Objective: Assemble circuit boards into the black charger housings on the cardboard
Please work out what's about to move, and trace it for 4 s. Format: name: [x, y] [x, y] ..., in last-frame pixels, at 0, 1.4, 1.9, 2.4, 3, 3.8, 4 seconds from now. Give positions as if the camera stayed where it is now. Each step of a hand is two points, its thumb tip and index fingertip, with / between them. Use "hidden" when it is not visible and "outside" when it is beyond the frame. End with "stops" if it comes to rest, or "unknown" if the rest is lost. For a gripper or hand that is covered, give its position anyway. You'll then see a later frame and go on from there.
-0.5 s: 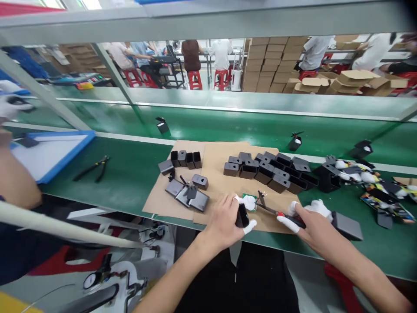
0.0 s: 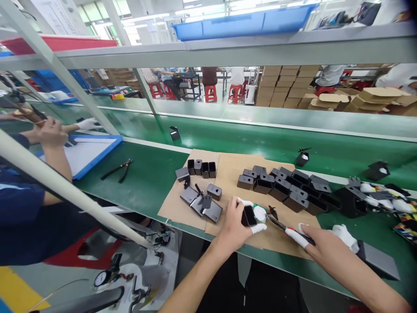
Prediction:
red and black long-nose pliers: [288, 230] hidden [411, 265] stops
green circuit board with white paste and plug cap: [260, 214] hidden hidden [293, 226] [292, 229] [284, 228] [289, 231]
left hand: [267, 227]/[254, 209] [304, 250]/[298, 242] unknown

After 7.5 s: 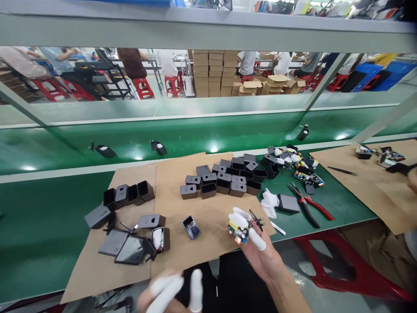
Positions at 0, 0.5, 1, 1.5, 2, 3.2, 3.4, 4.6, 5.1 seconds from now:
green circuit board with white paste and plug cap: [240, 229] [245, 246] [277, 231] [281, 237] [287, 244] outside outside [237, 295] [235, 295]
black charger housing: [208, 189] [208, 189] [212, 190] [220, 208] [242, 241] [215, 312] [214, 309] hidden [223, 295]
right hand: [251, 229]/[240, 212] [263, 258]/[243, 230] [293, 237]/[277, 214] [296, 242]/[278, 218] [305, 256]/[282, 223] outside/[252, 279] outside/[245, 295] outside/[235, 275] outside/[228, 266]

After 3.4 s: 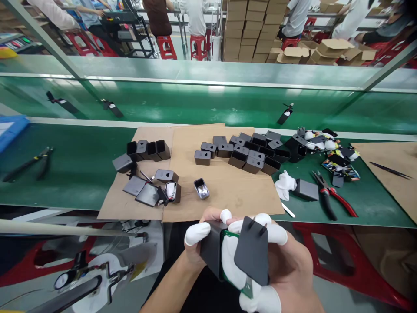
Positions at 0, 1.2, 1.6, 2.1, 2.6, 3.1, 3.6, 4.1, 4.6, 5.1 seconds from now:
green circuit board with white paste and plug cap: [240, 259] [237, 245] [234, 245] [234, 234] [224, 211] [224, 211] [223, 210] [223, 212] [229, 217] [229, 214]
black charger housing: [213, 250] hidden [222, 242] [233, 236] [224, 222] [223, 216] [223, 215] [223, 217] [228, 224] [228, 218]
right hand: [237, 307]/[248, 244] [232, 266]/[239, 228] [228, 268]/[233, 221] [228, 250]/[242, 215] [235, 239]/[234, 203] [230, 210]/[226, 195] [228, 210]/[224, 196] [228, 209]/[227, 199] [233, 218]/[226, 202] [231, 208]/[227, 197]

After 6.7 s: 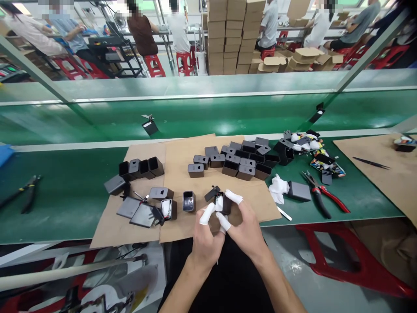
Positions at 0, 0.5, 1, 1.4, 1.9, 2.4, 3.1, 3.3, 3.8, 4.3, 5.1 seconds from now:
green circuit board with white paste and plug cap: [219, 202] [226, 198] [227, 194] [237, 192] [231, 198] [245, 196] [235, 199] [235, 199] [234, 198] [243, 190] [229, 193]
black charger housing: [222, 204] [227, 200] [227, 196] [234, 196] [229, 199] [246, 203] [233, 200] [233, 201] [232, 200] [238, 192] [228, 195]
left hand: [220, 220]/[213, 205] [221, 244]/[214, 236] [217, 247]/[214, 246] [215, 246]/[212, 248] [215, 246]/[213, 246] [216, 245]/[213, 238] [215, 244]/[213, 247] [215, 244]/[214, 246] stops
right hand: [221, 214]/[225, 195] [231, 212]/[225, 202] [230, 207]/[225, 200] [234, 210]/[230, 202] [228, 211]/[231, 198] [246, 211]/[241, 200] [236, 210]/[239, 198] [232, 211]/[238, 198] [233, 210]/[238, 198] [233, 206]/[229, 195] [227, 206]/[228, 193]

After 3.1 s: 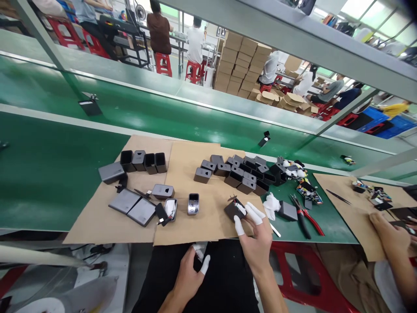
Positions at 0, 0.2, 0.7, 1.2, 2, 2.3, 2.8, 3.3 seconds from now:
green circuit board with white paste and plug cap: [237, 209] [236, 209] [236, 208] [248, 201] [232, 203] stops
black charger housing: [235, 210] [233, 211] [233, 210] [243, 202] [230, 204] [230, 204] [229, 202] [229, 208]
right hand: [239, 219]/[244, 208] [235, 220]/[243, 208] [236, 219]/[244, 208] [239, 215]/[239, 203] [231, 215]/[233, 202] [230, 214]/[230, 203] [235, 214]/[233, 202] [235, 215]/[235, 206]

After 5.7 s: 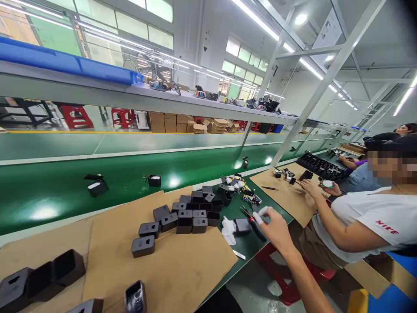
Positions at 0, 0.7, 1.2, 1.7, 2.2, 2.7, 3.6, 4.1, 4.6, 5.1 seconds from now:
red and black long-nose pliers: [253, 221] [231, 255] [202, 302] outside outside outside outside [193, 308] [214, 251] [201, 263]
green circuit board with white paste and plug cap: outside outside outside outside outside outside outside outside [181, 269] [169, 281]

